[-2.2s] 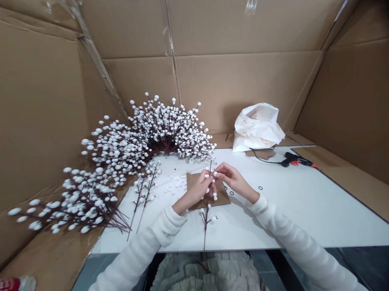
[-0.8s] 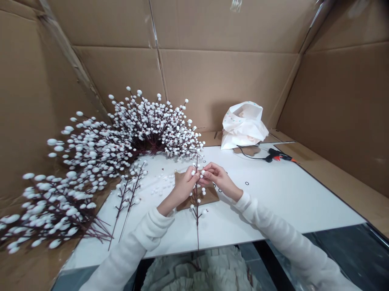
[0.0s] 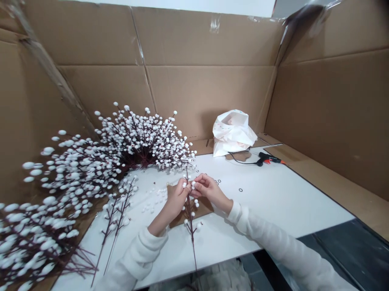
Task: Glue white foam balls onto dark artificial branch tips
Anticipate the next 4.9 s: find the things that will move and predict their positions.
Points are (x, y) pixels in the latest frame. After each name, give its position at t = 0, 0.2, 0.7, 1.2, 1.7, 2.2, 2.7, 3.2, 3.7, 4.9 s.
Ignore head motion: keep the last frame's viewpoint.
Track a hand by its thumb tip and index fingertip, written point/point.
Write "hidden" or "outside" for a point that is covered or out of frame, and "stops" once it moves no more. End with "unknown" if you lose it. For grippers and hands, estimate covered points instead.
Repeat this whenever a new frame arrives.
dark branch with white foam balls: (190, 217) (189, 214) (190, 206) (190, 203) (191, 204) (193, 202) (192, 204) (195, 215) (192, 242) (165, 179)
white foam ball: (193, 184) (191, 180) (192, 180) (190, 180) (193, 181) (195, 181) (195, 182) (201, 188) hidden hidden
left hand: (192, 183)/(189, 189) (189, 180)/(187, 187) (193, 181)/(188, 187) (194, 180)/(186, 186) (196, 184)/(191, 189) (198, 184)/(192, 191) (197, 187)/(193, 192) (201, 193)/(198, 200) (204, 213)/(203, 221) (159, 165)/(160, 165)
right hand: (195, 186)/(196, 186) (203, 164)/(201, 166) (195, 151)/(193, 154) (191, 144)/(192, 143) (192, 163)/(188, 157) (190, 164)/(185, 160) (191, 157)/(187, 154) (188, 170)/(188, 164) (189, 164)/(189, 163) (185, 153)/(186, 153)

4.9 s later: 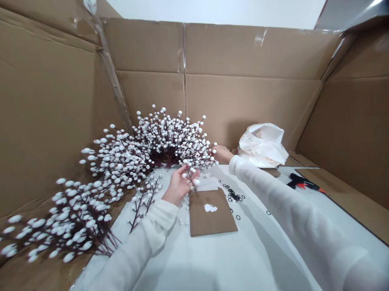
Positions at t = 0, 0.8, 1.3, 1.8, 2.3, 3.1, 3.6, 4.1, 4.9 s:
dark branch with white foam balls: (192, 180) (203, 165) (202, 168) (203, 167) (203, 169) (216, 216) (220, 214) (216, 226) (211, 230)
white foam ball: hidden hidden hidden hidden hidden (246, 181) (237, 175) (230, 177) (227, 181)
left hand: (188, 165)/(189, 166) (189, 150)/(191, 150) (189, 150)/(191, 150) (189, 151)/(191, 150) (190, 152)/(191, 151) (216, 179)/(219, 180) (227, 186)/(226, 190) (224, 186)/(225, 191) (225, 189)/(227, 190)
right hand: (211, 157)/(211, 158) (218, 170)/(216, 165) (213, 166)/(211, 166) (208, 166)/(204, 166) (205, 168)/(201, 166) (248, 184)/(249, 182) (240, 168)/(234, 174) (232, 176)/(229, 176) (230, 182)/(226, 183)

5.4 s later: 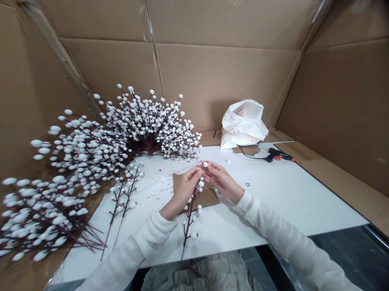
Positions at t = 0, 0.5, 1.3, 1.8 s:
dark branch with white foam balls: (190, 211) (189, 212) (155, 204) (105, 203)
white foam ball: (205, 164) (204, 167) (174, 153) hidden
left hand: (204, 170)/(206, 174) (203, 171)/(205, 177) (172, 158)/(173, 166) (120, 170)/(126, 171)
right hand: (208, 165)/(203, 165) (206, 167)/(201, 167) (217, 163)/(210, 159) (219, 171)/(216, 168)

